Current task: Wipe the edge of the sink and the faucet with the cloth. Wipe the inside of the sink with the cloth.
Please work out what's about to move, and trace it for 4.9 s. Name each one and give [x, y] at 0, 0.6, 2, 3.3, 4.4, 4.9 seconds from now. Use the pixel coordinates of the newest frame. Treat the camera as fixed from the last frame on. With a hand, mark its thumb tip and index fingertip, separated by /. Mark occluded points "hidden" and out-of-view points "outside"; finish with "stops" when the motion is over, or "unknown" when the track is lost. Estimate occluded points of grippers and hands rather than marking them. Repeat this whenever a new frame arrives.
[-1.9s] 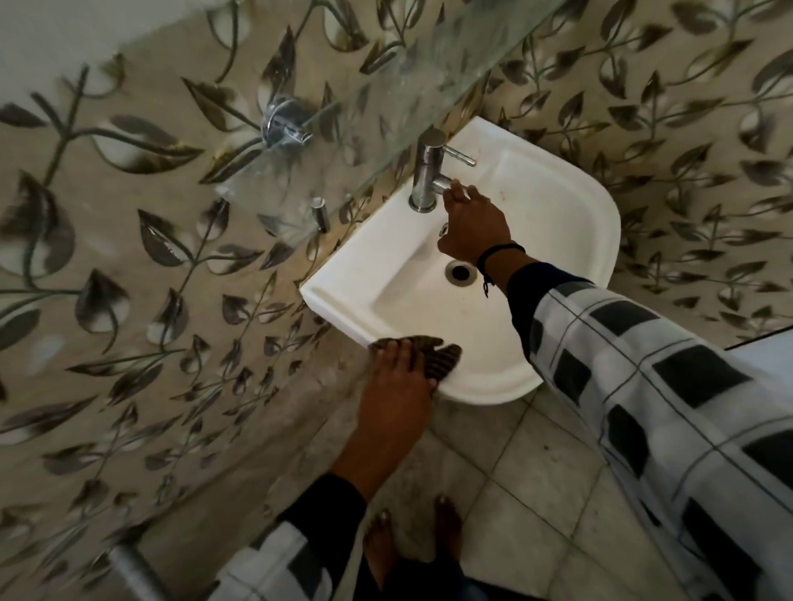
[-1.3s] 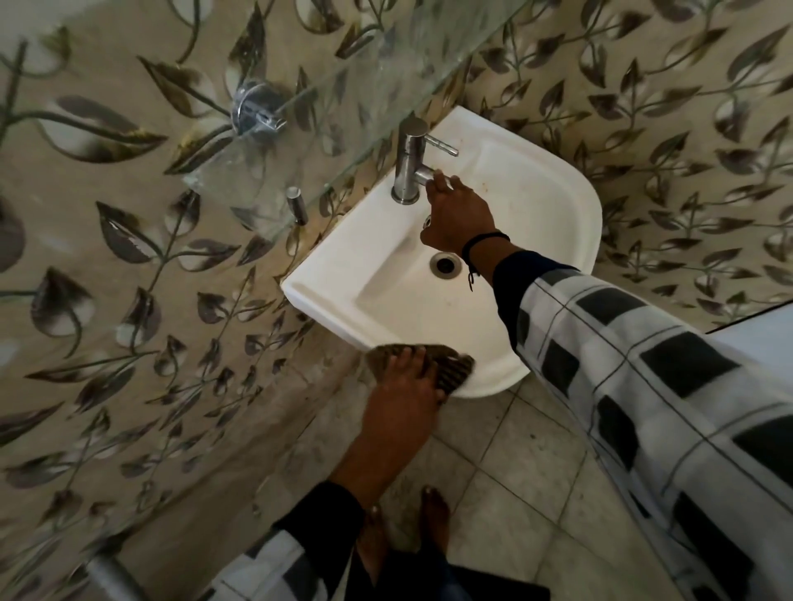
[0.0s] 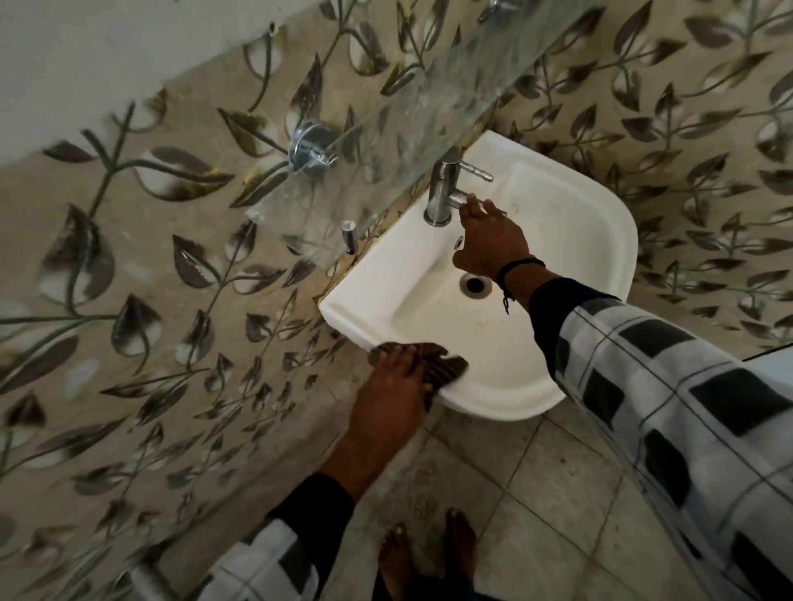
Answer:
dark striped cloth: [421, 366] [373, 327] [443, 371] [469, 385] [467, 390] [517, 403]
left hand: [422, 384]/[434, 358] [375, 347]/[386, 324] [455, 420]/[442, 399] [491, 429]/[472, 400] [400, 354]/[358, 298] [399, 353]/[359, 298]
right hand: [462, 259]/[464, 205] [459, 260]/[465, 204] [460, 259]/[465, 206] [471, 250]/[471, 217] [469, 394]/[462, 368] [524, 402]/[521, 389]

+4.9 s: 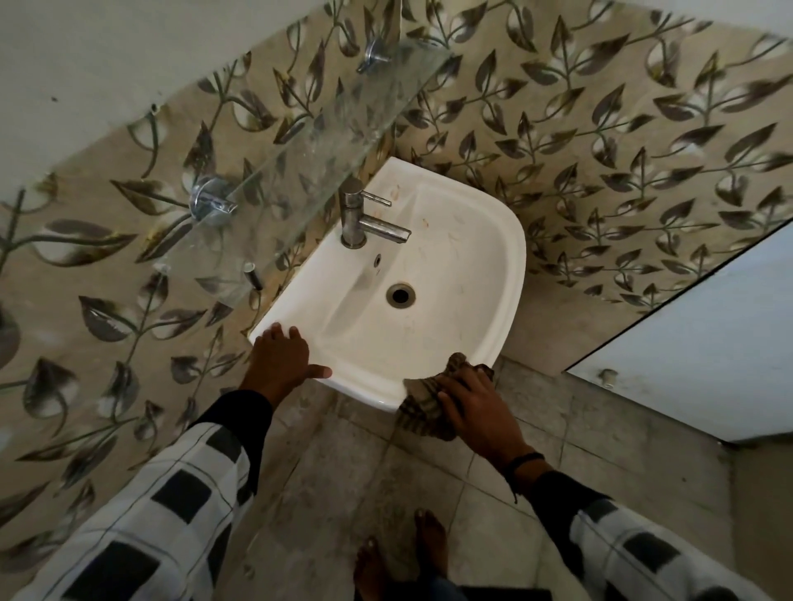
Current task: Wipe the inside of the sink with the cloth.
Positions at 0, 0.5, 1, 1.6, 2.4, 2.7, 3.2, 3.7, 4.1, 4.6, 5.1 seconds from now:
dark striped cloth: [439, 395] [427, 390] [453, 378] [434, 389] [441, 381] [438, 381] [455, 364] [478, 331] [481, 321] [485, 310] [479, 318]
left hand: [329, 370]/[286, 325] [355, 379]/[315, 323] [353, 379]/[314, 325] [354, 379]/[314, 325] [356, 381]/[316, 320] [353, 376]/[326, 305] stops
right hand: [443, 393]/[441, 382] [428, 389]/[431, 381] [453, 375]/[474, 360] [434, 394]/[453, 383] [436, 389]/[441, 384] [433, 385]/[445, 371] [455, 371]/[474, 353] [474, 340]/[495, 322] [469, 319]/[497, 312] [473, 309]/[502, 301] [462, 318]/[496, 309]

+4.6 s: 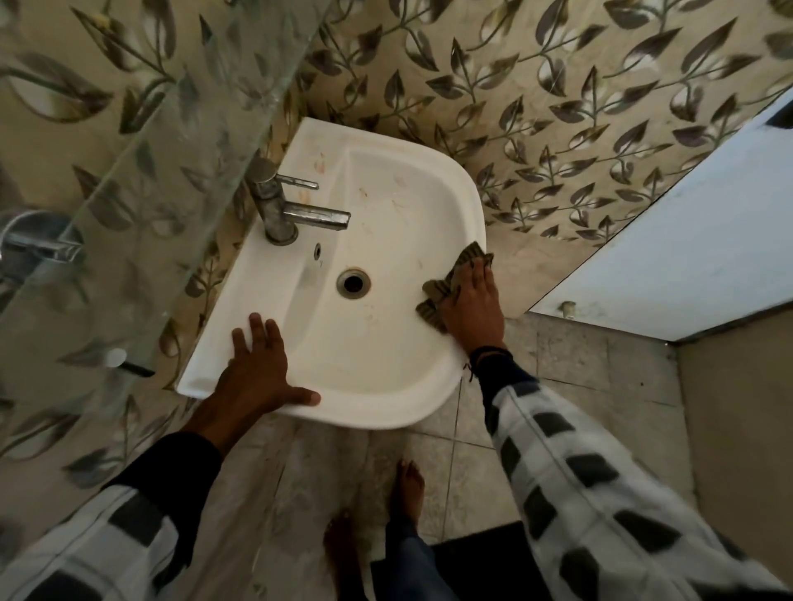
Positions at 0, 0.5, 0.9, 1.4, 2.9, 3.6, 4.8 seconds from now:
dark striped cloth: [454, 288] [450, 299] [450, 306] [448, 309] [410, 371] [385, 380] [459, 326]
right hand: [441, 292]/[469, 272] [432, 306]/[465, 283] [437, 312]/[465, 288] [428, 319]/[464, 295] [385, 387]/[397, 387] [363, 384]/[369, 390] [443, 344]/[452, 326]

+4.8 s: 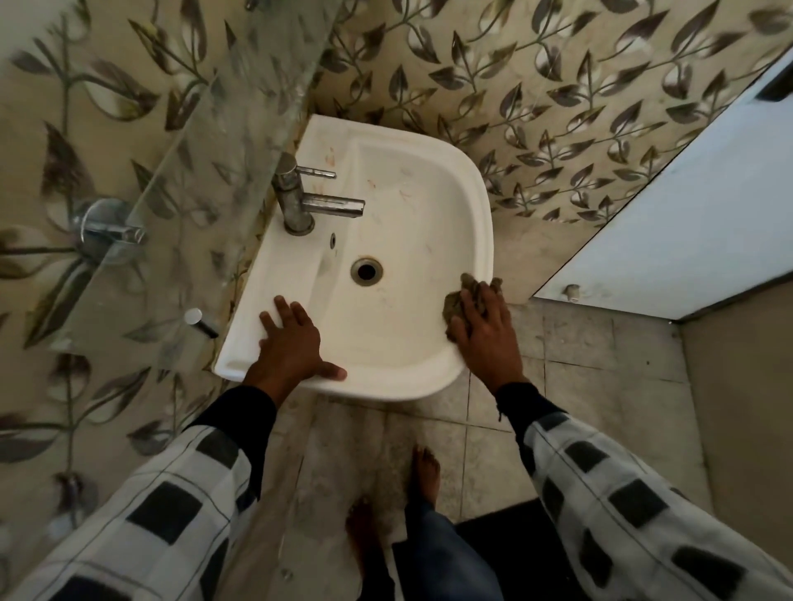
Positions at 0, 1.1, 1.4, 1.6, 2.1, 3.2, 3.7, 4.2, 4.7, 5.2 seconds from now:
dark striped cloth: [471, 304] [476, 260] [478, 228] [477, 253] [478, 221] [474, 200] [470, 189] [466, 183] [467, 179] [468, 185]
left hand: [349, 378]/[288, 305] [350, 378]/[292, 303] [350, 372]/[291, 301] [353, 352]/[295, 285] [361, 314]/[307, 263] [365, 279]/[329, 231] [365, 266]/[330, 226] [358, 258]/[330, 222] [358, 251]/[331, 224] [355, 254]/[332, 231]
right hand: [458, 321]/[465, 305] [467, 281]/[487, 250] [469, 251]/[487, 220] [467, 276]/[483, 245] [469, 242]/[483, 215] [468, 221]/[480, 196] [466, 207]/[476, 181] [464, 199]/[472, 176] [462, 200]/[470, 175] [466, 205]/[475, 180]

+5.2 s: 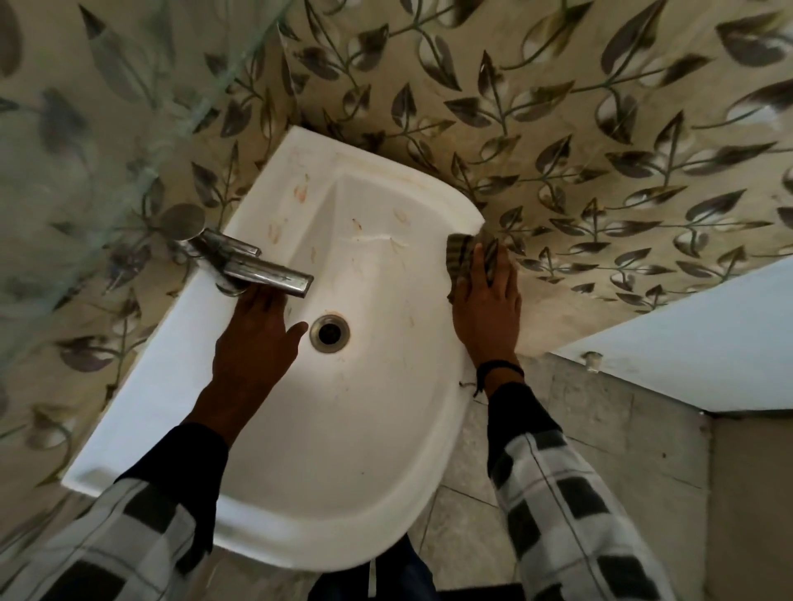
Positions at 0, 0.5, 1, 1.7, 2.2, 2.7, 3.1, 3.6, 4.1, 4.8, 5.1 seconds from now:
dark striped cloth: [475, 258] [467, 225] [451, 209] [442, 205] [423, 193] [419, 192] [405, 184] [397, 183] [388, 181] [345, 159] [334, 157]
left hand: [303, 330]/[281, 292] [301, 330]/[279, 290] [304, 330]/[280, 290] [305, 328]/[277, 282] stops
right hand: [466, 284]/[485, 252] [456, 248]/[468, 215] [439, 229]/[443, 194] [432, 222]/[433, 188] [413, 209]/[410, 176] [407, 214]/[400, 174] [395, 203]/[387, 170] [384, 203]/[379, 169] [368, 201]/[370, 164] [330, 182]/[331, 155] [321, 178]/[316, 151]

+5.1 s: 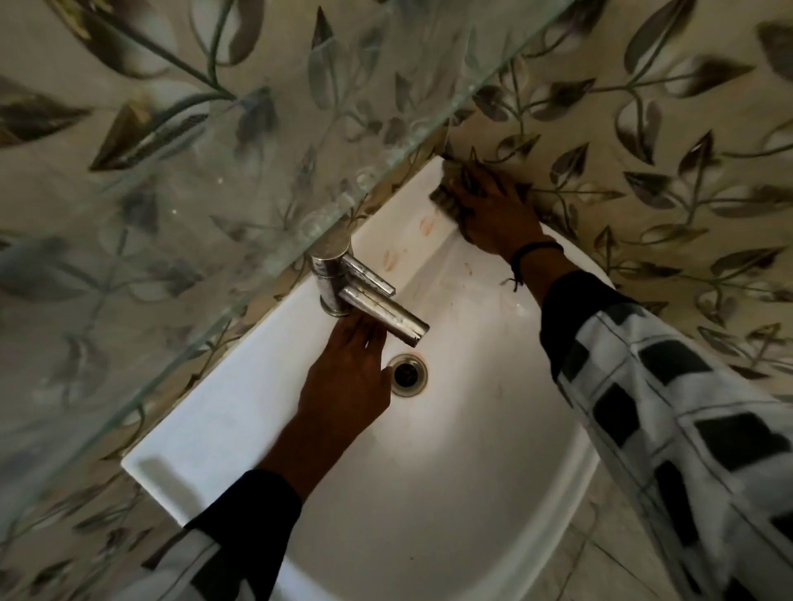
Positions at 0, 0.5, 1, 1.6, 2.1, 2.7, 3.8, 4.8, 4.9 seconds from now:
dark striped cloth: [471, 196] [470, 190] [471, 191] [463, 192] [463, 194] [428, 208] [415, 224] [411, 227] [402, 238]
left hand: [396, 365]/[382, 309] [394, 371]/[380, 312] [393, 368]/[380, 310] [396, 367]/[381, 309] [398, 365]/[383, 306] [395, 368]/[379, 307] [393, 368]/[380, 308] [327, 376]/[319, 334] [327, 376]/[320, 335]
right hand: [451, 215]/[451, 185] [449, 205]/[446, 177] [454, 207]/[453, 181] [422, 205]/[423, 177] [424, 204]/[421, 184] [404, 232]/[399, 208] [390, 251]/[382, 220] [384, 258]/[376, 228] [374, 284]/[366, 250]

